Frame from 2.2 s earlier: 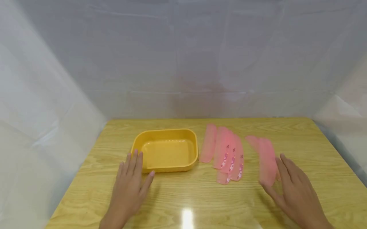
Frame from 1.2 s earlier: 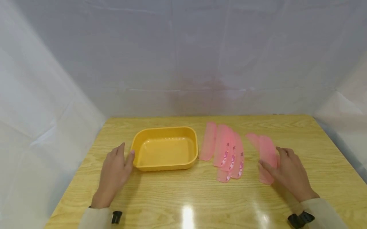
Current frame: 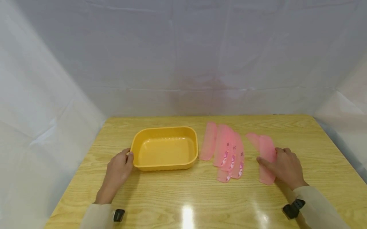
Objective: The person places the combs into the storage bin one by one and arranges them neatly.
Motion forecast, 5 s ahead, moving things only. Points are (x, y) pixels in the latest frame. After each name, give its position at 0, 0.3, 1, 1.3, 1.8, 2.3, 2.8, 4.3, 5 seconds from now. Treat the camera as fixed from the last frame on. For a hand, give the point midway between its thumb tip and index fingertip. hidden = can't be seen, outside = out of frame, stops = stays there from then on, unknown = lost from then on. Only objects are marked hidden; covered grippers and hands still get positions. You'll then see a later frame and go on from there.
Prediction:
pink plastic comb: (267, 159) (267, 159) (266, 159) (267, 160) (269, 159) (271, 159) (274, 159) (255, 141) (236, 137)
right hand: (258, 154) (258, 155) (258, 159) (259, 159) (261, 158) (262, 157) (263, 157) (248, 144) (232, 139)

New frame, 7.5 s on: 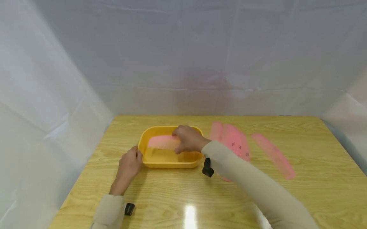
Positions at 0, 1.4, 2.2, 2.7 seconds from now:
pink plastic comb: (171, 142) (172, 152) stops
right hand: (170, 142) (173, 153) (170, 145) (178, 134)

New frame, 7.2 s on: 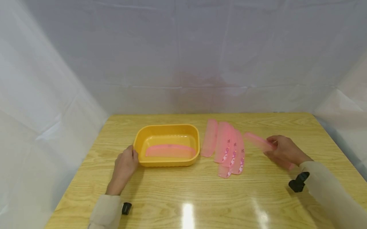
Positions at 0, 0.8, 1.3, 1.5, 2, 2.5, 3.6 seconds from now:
pink plastic comb: (268, 148) (262, 146) (262, 145) (262, 146) (262, 145) (267, 145) (263, 139)

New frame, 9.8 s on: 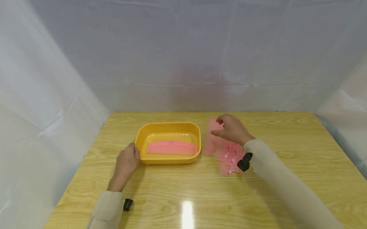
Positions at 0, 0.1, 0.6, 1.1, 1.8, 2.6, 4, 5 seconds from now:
pink comb with floral print: (224, 142) (224, 142) (224, 142) (225, 141) (227, 141) (232, 139) stops
right hand: (208, 127) (211, 128) (219, 134) (219, 139) (218, 141) (223, 140) (228, 142) (230, 143)

